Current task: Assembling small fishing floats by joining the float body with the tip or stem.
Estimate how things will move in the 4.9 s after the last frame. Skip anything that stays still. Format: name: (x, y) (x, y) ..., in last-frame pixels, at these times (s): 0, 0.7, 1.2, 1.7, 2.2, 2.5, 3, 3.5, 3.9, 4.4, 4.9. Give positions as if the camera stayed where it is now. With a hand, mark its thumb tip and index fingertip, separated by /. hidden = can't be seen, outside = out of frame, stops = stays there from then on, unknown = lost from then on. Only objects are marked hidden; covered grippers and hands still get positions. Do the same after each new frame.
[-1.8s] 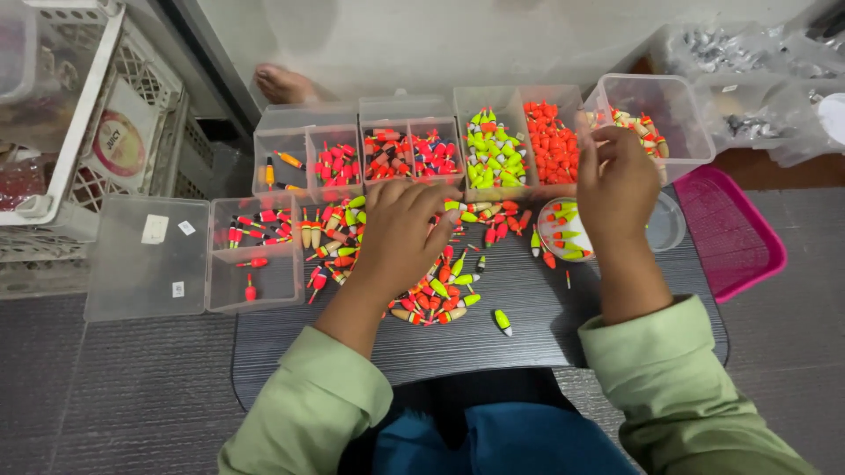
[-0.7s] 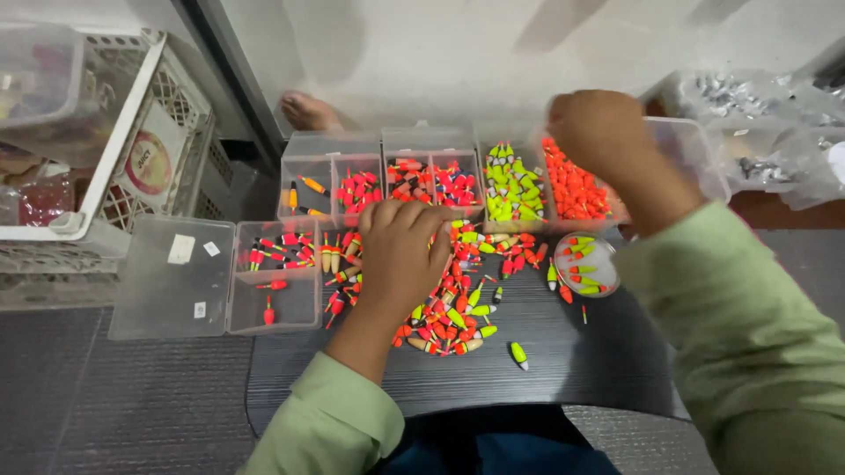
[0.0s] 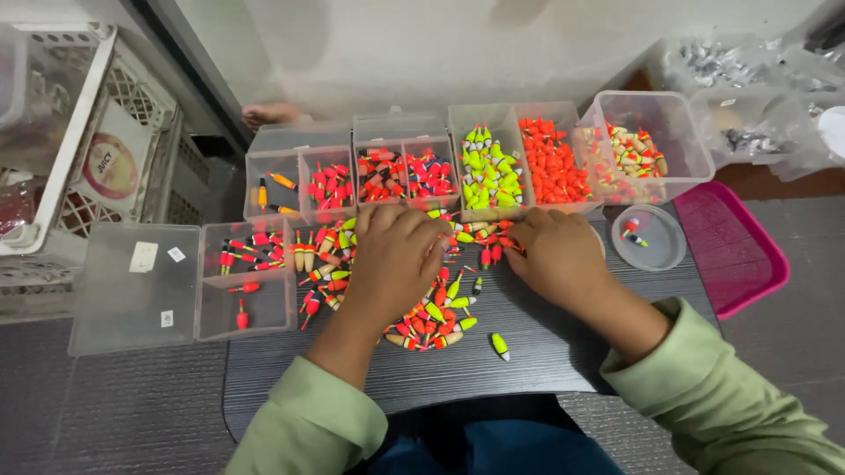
orange fishing float: (508, 243) (469, 261) (470, 259) (471, 258) (472, 256) (474, 255) (474, 252) (472, 254) hidden hidden hidden
left hand: (444, 242)/(450, 230) (480, 271)/(473, 251) (474, 262)/(470, 248) (480, 270)/(476, 241) (477, 264)/(475, 244) (475, 261)/(472, 246) (478, 263)/(479, 238) (473, 256)/(469, 241) (461, 245)/(463, 213) (466, 253)/(465, 228) (459, 251)/(461, 244)
right hand: (509, 253)/(513, 234) (479, 268)/(479, 257) (482, 263)/(484, 257) (480, 262)/(484, 256) (482, 262)/(484, 255) (482, 263)/(484, 254) (484, 259)/(483, 248) (481, 260)/(480, 249) (563, 195)/(563, 172) (490, 247)/(487, 233) (482, 252)/(483, 239)

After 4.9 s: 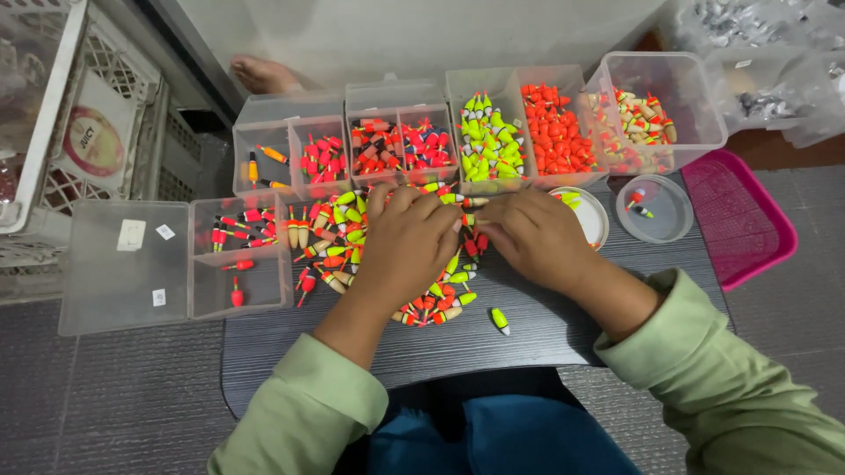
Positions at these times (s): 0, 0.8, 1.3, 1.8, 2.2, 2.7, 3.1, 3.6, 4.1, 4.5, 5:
neon yellow fishing float: (534, 234) (534, 234) (534, 234) (534, 234) (534, 234) (534, 234) (534, 234) (534, 234) (538, 241) (496, 248) (490, 249)
left hand: (455, 222)/(457, 216) (456, 225)/(461, 212) (456, 222)/(461, 214) (455, 222)/(462, 212) (458, 221)/(463, 214) (457, 221)/(462, 215) (459, 220)/(462, 212) (460, 218)/(460, 201) (459, 220)/(466, 206) (480, 241)/(478, 220) (475, 251)/(475, 228)
right hand: (479, 224)/(481, 210) (483, 224)/(490, 205) (478, 231)/(495, 206) (483, 226)/(490, 207) (485, 228)/(491, 212) (483, 228)/(492, 207) (484, 225)/(489, 208) (671, 122)/(690, 107) (546, 257)/(532, 230) (503, 247)/(502, 229) (500, 254)/(497, 239)

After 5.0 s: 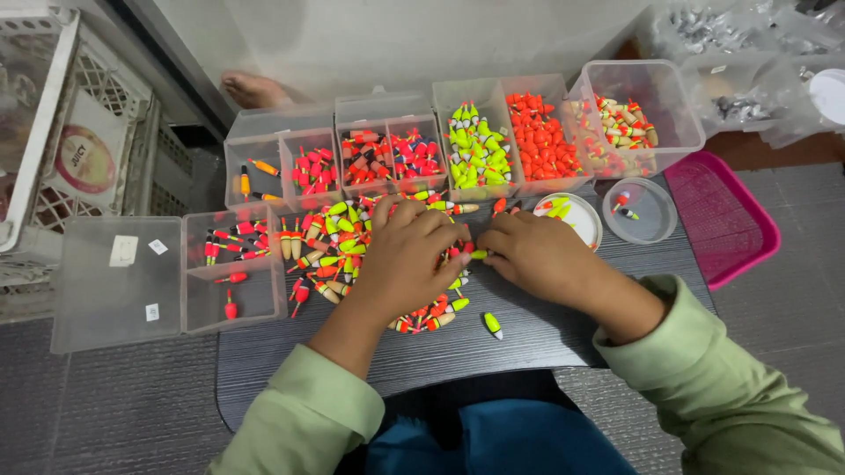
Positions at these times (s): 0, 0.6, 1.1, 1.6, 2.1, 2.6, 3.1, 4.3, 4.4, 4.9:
neon yellow fishing float: (479, 255) (472, 235) (474, 229) (476, 232) (475, 234) (476, 232) hidden hidden hidden hidden
orange fishing float: (499, 206) (499, 206) (499, 206) (499, 206) (499, 206) (499, 206) (499, 206) (488, 238) (488, 240) (473, 237)
left hand: (465, 257)/(464, 235) (459, 238)/(456, 234) (456, 232)/(456, 229) (461, 238)/(461, 230) (463, 239)/(461, 232) (462, 236)/(462, 230) (453, 222)/(450, 196) (460, 238)/(460, 219) (459, 237)/(461, 219) (480, 253)/(463, 237)
right hand: (490, 260)/(487, 245) (483, 238)/(483, 223) (484, 242)/(484, 214) (482, 238)/(486, 221) (481, 241)/(485, 221) (478, 242)/(481, 215) (512, 170)/(514, 147) (499, 233)/(491, 226) (497, 236)/(492, 229) (488, 240)/(493, 232)

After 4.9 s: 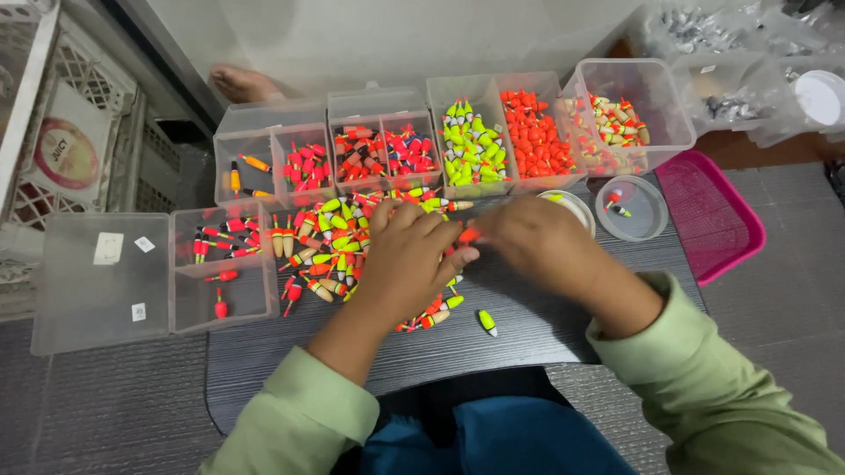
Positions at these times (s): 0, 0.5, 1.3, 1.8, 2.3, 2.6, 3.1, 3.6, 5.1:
orange fishing float: (469, 236) (465, 243) (467, 234) (461, 235) (481, 209) (567, 159) hidden hidden hidden
orange fishing float: (543, 258) (543, 258) (543, 258) (543, 258) (543, 258) (543, 258) (534, 254) (475, 246) (471, 238)
left hand: (477, 252)/(459, 235) (466, 243)/(456, 235) (465, 239)/(469, 219) (466, 240)/(459, 225) (466, 239)/(464, 204) (464, 235)/(461, 200) (462, 235)/(462, 207) (474, 250)/(463, 242) (467, 244)/(469, 225)
right hand: (484, 238)/(489, 231) (471, 248)/(481, 243) (479, 238)/(480, 239) (478, 240)/(474, 236) (499, 220)/(500, 212) (563, 170)/(569, 152) (536, 259)/(537, 255) (484, 250)/(479, 242) (482, 242)/(480, 241)

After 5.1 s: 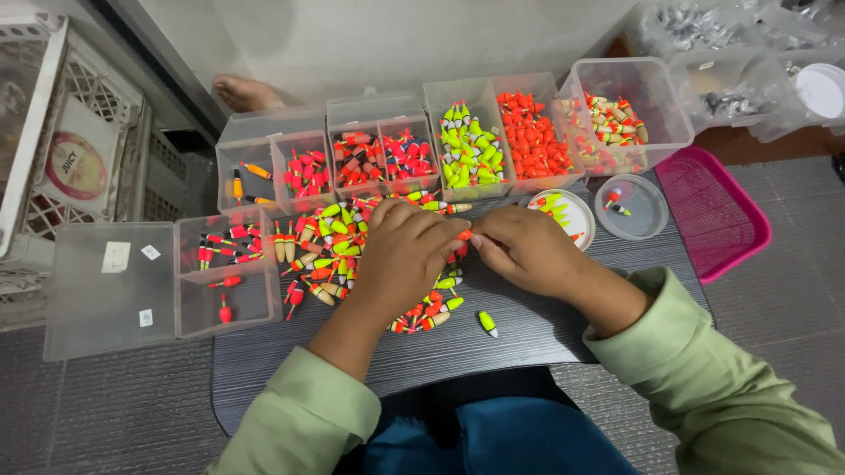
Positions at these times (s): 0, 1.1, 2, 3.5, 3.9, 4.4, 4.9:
red-orange float with dark end: hidden hidden (511, 228) (464, 229) stops
left hand: (463, 243)/(465, 224) (466, 242)/(462, 214) (459, 236)/(456, 201) (446, 231)/(445, 229) stops
right hand: (478, 240)/(477, 239) (476, 237)/(469, 230) (517, 234)/(511, 219) (476, 237)/(476, 219) stops

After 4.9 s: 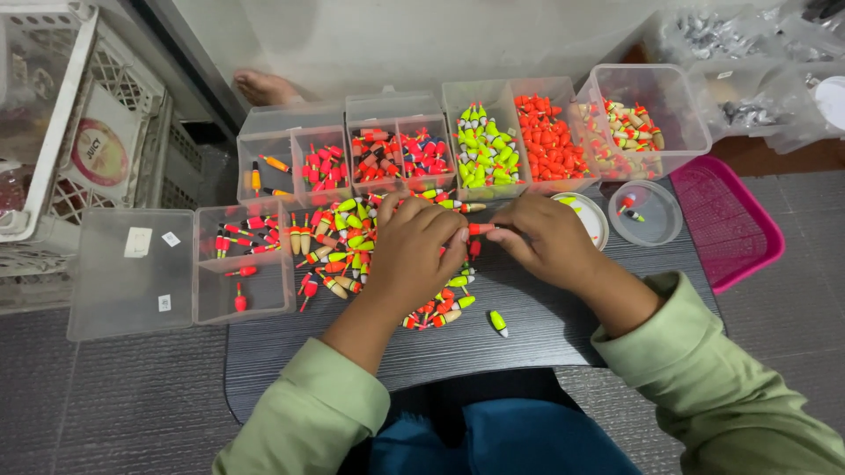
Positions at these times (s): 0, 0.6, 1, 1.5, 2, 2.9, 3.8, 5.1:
small pink-red fishing float: hidden hidden hidden (505, 233) (475, 239) (479, 232) (473, 228) hidden
left hand: (464, 229)/(464, 228) (462, 230)/(463, 229) (459, 230)/(458, 230) (376, 180)/(364, 162) (478, 242)/(471, 224) (474, 234)/(467, 227) (470, 232)/(467, 220) (391, 229)/(391, 214)
right hand: (490, 233)/(492, 220) (491, 236)/(491, 221) (495, 224)/(489, 213) (504, 240)/(512, 226) (485, 242)/(482, 230) (491, 238)/(486, 230) (481, 232)/(483, 227) (476, 289)/(477, 273)

